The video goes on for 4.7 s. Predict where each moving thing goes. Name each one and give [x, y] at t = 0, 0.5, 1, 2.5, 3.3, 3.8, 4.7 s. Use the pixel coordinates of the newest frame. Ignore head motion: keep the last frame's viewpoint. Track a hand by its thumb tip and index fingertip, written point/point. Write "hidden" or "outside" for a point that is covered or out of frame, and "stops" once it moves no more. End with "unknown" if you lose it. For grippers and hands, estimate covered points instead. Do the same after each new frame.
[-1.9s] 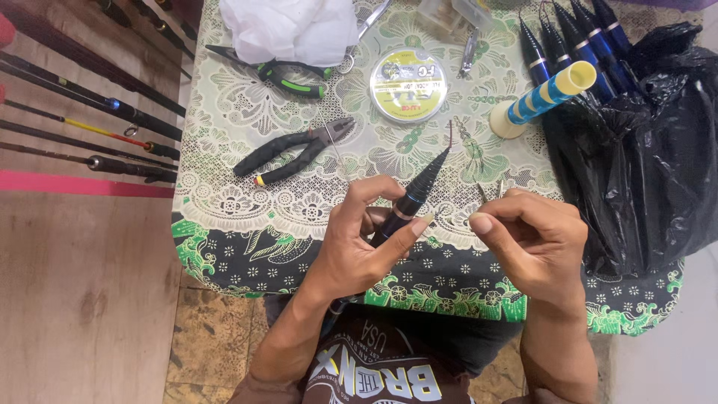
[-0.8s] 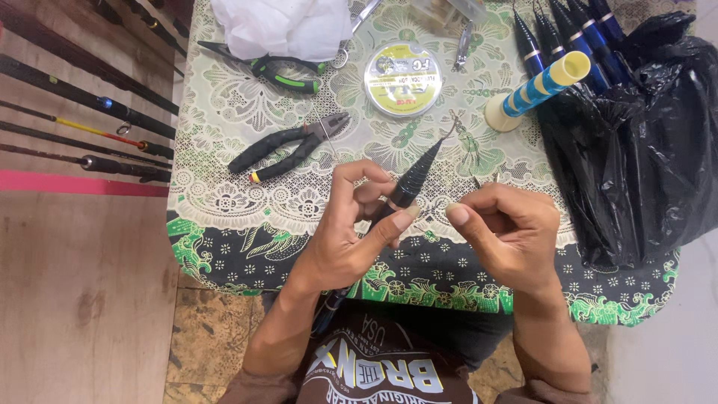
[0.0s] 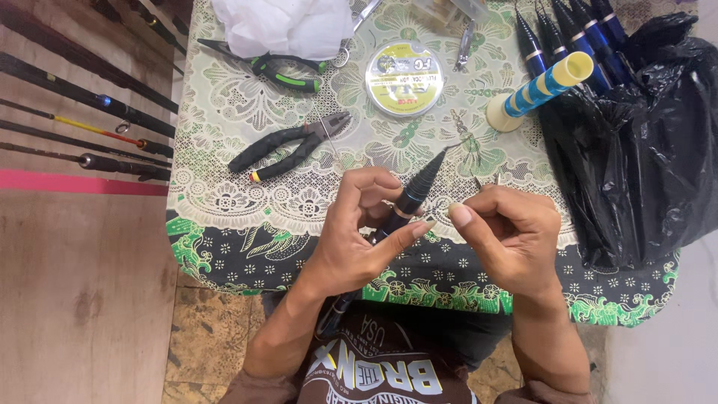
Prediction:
left hand: [416, 227]/[389, 183] [414, 220]/[401, 193] [426, 222]/[408, 194] [422, 218]/[385, 177] [422, 209]/[395, 178] [417, 206]/[398, 185] [431, 213]/[417, 203]

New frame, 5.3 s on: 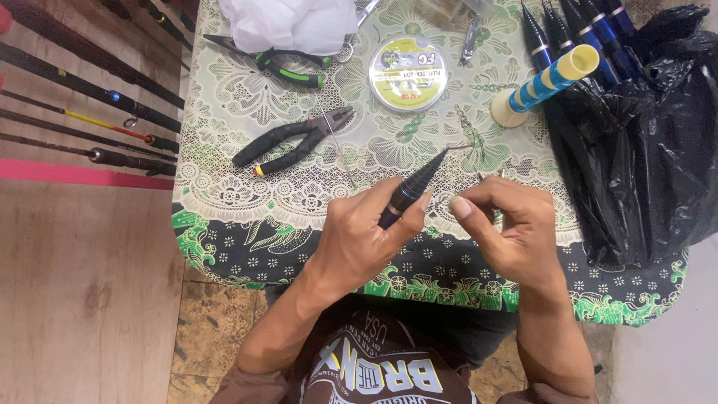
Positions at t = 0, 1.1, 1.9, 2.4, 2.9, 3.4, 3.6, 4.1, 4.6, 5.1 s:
dark blue telescopic fishing rod: [388, 218] [391, 211] [396, 211] [367, 233] [362, 240] [360, 225] [363, 221] [366, 215] [367, 211] [372, 213]
thin metal needle: [339, 146] [339, 146] [339, 146] [339, 146] [328, 145] [402, 112] [437, 97] [433, 96] [462, 101] [438, 246]
left hand: [427, 203]/[411, 197] [423, 203]/[397, 182] [419, 203]/[398, 191] [395, 230]/[372, 215] [383, 238]/[366, 221] [383, 223]/[363, 207] [392, 222]/[366, 214] [397, 214]/[372, 205] [395, 209]/[372, 198] [406, 208]/[381, 191]
right hand: [453, 199]/[451, 209] [434, 221]/[421, 203] [422, 221]/[412, 196] [418, 69]/[417, 75] [334, 140]/[346, 148] [459, 87]/[464, 90] [465, 98]/[461, 103] [464, 102]/[460, 104] [485, 112]/[487, 115] [463, 262]/[474, 262]

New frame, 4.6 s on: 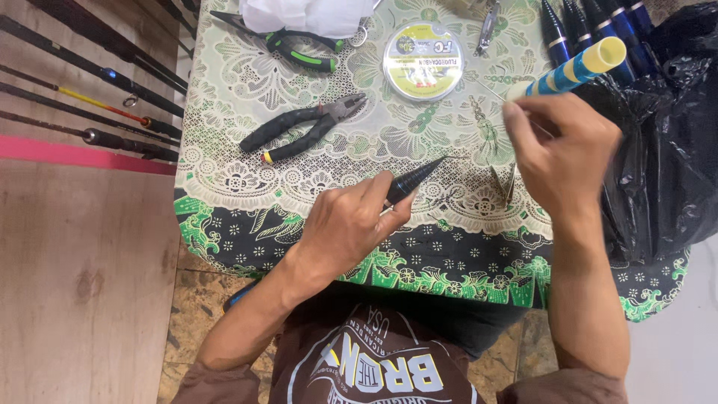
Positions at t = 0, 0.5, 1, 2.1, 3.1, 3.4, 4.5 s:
dark blue telescopic fishing rod: [384, 201] [392, 203] [395, 208] [370, 221] [354, 251] [366, 227] [448, 179]
thin metal needle: [489, 90] [460, 238] [453, 226] hidden [342, 124] [345, 130] [345, 130]
left hand: [413, 199]/[389, 188] [428, 199]/[402, 181] [429, 202]/[404, 186] [405, 211]/[390, 202] [389, 242]/[382, 242] [405, 211]/[395, 228] [490, 160]/[458, 183]
right hand: [509, 102]/[510, 106] [485, 255]/[497, 255] [477, 241]/[486, 245] [563, 184]/[564, 199] [358, 124]/[364, 133] [445, 136]/[412, 144] [514, 149]/[477, 154]

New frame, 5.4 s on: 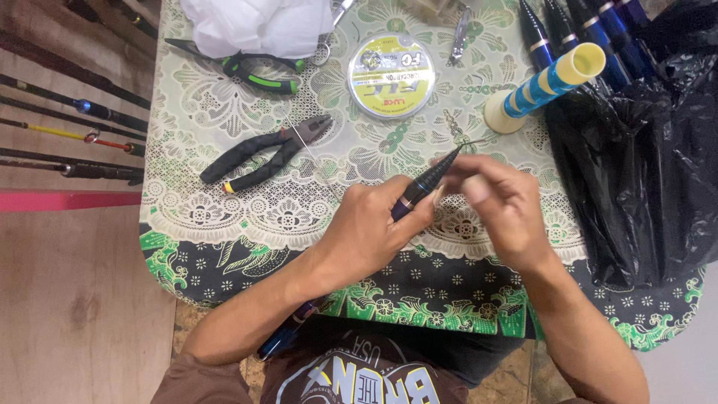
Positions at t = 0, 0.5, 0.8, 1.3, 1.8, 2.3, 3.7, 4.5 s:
dark blue telescopic fishing rod: [398, 211] [399, 235] [404, 250] [395, 264] [388, 268] [387, 270] [387, 282] [385, 278]
black-handled combination pliers: [276, 148] [276, 148] [276, 148] [276, 148] [276, 148] [277, 157] [373, 192] [373, 192]
round yellow-label fishing line spool: [390, 76] [390, 76] [390, 76] [390, 76] [390, 76] [390, 76] [337, 122] [280, 137]
left hand: [434, 196]/[413, 214] [448, 239]/[411, 258] [449, 261]/[423, 276] [436, 278]/[405, 289] [433, 284]/[397, 295] [434, 287]/[391, 300] [424, 306]/[408, 318] [421, 301]/[399, 309]
right hand: [477, 182]/[448, 167] [427, 102]/[435, 70] [374, 137]/[370, 55] [306, 169]/[327, 163] [316, 128]/[296, 122] [272, 184]/[270, 147] [308, 184]/[331, 68] [266, 108]/[296, 75]

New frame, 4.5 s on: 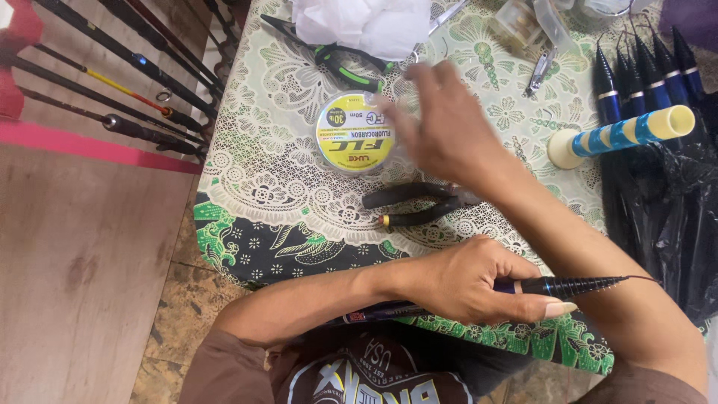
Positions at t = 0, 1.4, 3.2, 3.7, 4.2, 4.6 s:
dark blue telescopic fishing rod: [501, 286] [503, 282] [512, 260] [510, 261] [502, 242] [505, 242]
thin metal needle: hidden [511, 41] [502, 66] stops
small white glue bottle: hidden hidden hidden outside [645, 230] [664, 233]
left hand: [555, 313]/[507, 317] [559, 307]/[504, 311] [563, 280]/[501, 282] [561, 278]/[543, 296] [549, 243]/[541, 270] [551, 245]/[543, 269]
right hand: [380, 103]/[404, 77] [498, 61]/[512, 80] unknown

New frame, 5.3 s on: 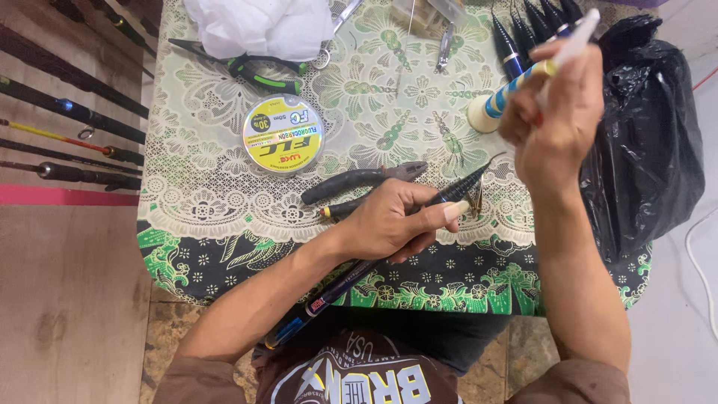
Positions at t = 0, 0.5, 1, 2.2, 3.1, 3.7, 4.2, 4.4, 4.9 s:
dark blue telescopic fishing rod: [413, 211] [410, 214] [409, 212] [397, 225] [394, 225] [396, 225] [398, 225] [403, 227] [407, 226]
small white glue bottle: [564, 58] outside [480, 7] [338, 144] [331, 143] [330, 142] [347, 126] stops
left hand: [458, 209]/[451, 236] [454, 211]/[446, 238] [453, 211]/[446, 236] [426, 223]/[409, 253] [423, 223]/[402, 250] [428, 223]/[406, 251] [429, 226]/[408, 253] [434, 227]/[413, 251] [440, 226]/[417, 255]
right hand: [574, 61]/[536, 65] outside/[428, 23] outside [324, 162]/[327, 146] [317, 158]/[336, 150] [317, 159]/[338, 150] [343, 135]/[347, 128] [340, 129]/[351, 128] [343, 132]/[367, 139]

